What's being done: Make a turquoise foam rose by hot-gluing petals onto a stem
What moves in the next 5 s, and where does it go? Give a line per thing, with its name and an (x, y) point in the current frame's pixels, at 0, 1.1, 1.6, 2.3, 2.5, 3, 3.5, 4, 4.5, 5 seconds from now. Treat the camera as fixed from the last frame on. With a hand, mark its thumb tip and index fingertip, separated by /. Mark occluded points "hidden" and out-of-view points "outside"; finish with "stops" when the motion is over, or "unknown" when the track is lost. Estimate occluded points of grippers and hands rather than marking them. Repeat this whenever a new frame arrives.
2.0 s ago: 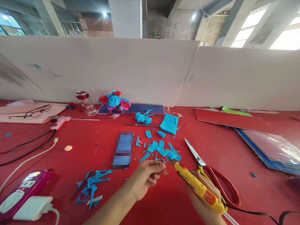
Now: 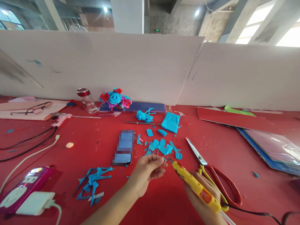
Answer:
thin wire stem: (154, 170) (152, 177) (152, 175) (152, 174) (153, 172) (153, 172) (152, 175) (151, 179) stops

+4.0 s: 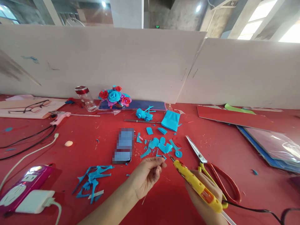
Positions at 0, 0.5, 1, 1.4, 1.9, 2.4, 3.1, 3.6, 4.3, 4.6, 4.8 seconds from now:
yellow hot glue gun: (197, 184) (195, 182) (194, 183) (194, 182) (190, 180) (190, 180) (193, 181) (194, 182) (192, 181) stops
thin wire stem: (151, 177) (150, 177) (151, 176) (151, 176) (152, 173) (153, 171) (152, 173) (152, 176) stops
right hand: (189, 177)/(187, 178) (187, 176)/(188, 181) (187, 176)/(189, 184) (187, 176)/(189, 184) (186, 177)/(186, 180) (186, 177)/(185, 178) (188, 175)/(186, 178) (188, 176)/(187, 179) stops

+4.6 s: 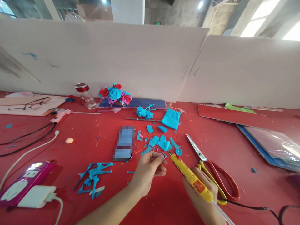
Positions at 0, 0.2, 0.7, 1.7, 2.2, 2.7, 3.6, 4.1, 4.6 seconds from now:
yellow hot glue gun: (191, 177) (191, 177) (192, 177) (194, 178) (196, 179) (197, 180) (211, 179) (243, 158) hidden
thin wire stem: (152, 173) (153, 173) (152, 173) (153, 176) (153, 176) (152, 175) (152, 173) (156, 164) (155, 170)
right hand: (185, 173)/(187, 177) (186, 173)/(187, 178) (186, 173)/(189, 179) (188, 173)/(189, 178) (188, 173)/(188, 178) (189, 173)/(188, 176) (196, 171)/(197, 170) (234, 160)/(229, 161) unknown

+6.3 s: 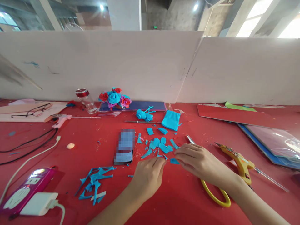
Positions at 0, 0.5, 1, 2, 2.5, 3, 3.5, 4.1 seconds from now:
turquoise foam petal: (174, 161) (172, 162) (171, 157) (174, 154) (172, 152) (170, 153) (170, 153) (172, 154)
left hand: (162, 164)/(165, 166) (162, 164)/(166, 169) (166, 159)/(165, 168) (166, 157)/(166, 165) (166, 158)/(166, 165) (161, 161)/(163, 162) (159, 161)/(162, 162) (165, 158)/(166, 165)
right hand: (179, 159)/(174, 160) (178, 162)/(174, 165) (180, 161)/(174, 163) (180, 156)/(181, 154) (176, 154)/(177, 156) (174, 155)/(175, 158) (172, 155)/(174, 159) (182, 157)/(180, 155)

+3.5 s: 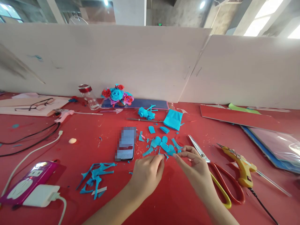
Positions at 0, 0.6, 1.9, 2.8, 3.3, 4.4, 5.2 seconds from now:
thin wire stem: (162, 158) (162, 158) (163, 162) (161, 157) (165, 157) (158, 154) (160, 155)
turquoise foam petal: (172, 152) (175, 153) (176, 161) (173, 152) (175, 155) (167, 142) (170, 149)
left hand: (160, 159)/(164, 160) (167, 156)/(168, 164) (169, 162)/(169, 171) (166, 155)/(166, 162) (160, 157)/(167, 158) (161, 150)/(162, 153) (163, 151)/(168, 158)
right hand: (174, 154)/(176, 158) (185, 157)/(182, 155) (181, 159)/(178, 162) (206, 168)/(212, 175) (213, 177)/(216, 175) (213, 179)/(220, 183) unknown

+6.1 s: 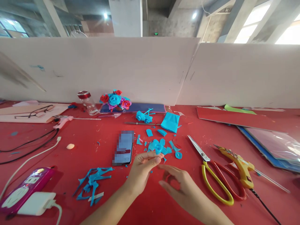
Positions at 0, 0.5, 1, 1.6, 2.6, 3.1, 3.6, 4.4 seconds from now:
thin wire stem: (157, 162) (160, 162) (158, 170) (164, 162) (197, 146) (214, 150) (192, 155) (178, 152)
turquoise foam petal: (159, 148) (160, 138) (155, 141) (165, 135) (211, 124) (228, 133) (199, 133) (185, 132)
left hand: (161, 158)/(159, 159) (160, 154)/(155, 151) (159, 151)/(159, 157) (166, 159)/(165, 167) (148, 169)/(147, 181) unknown
right hand: (163, 178)/(157, 170) (158, 168)/(157, 178) (156, 172)/(154, 182) (162, 164)/(162, 172) (200, 140)/(198, 139) (214, 148)/(214, 147) (192, 151)/(190, 151) (178, 151)/(177, 156)

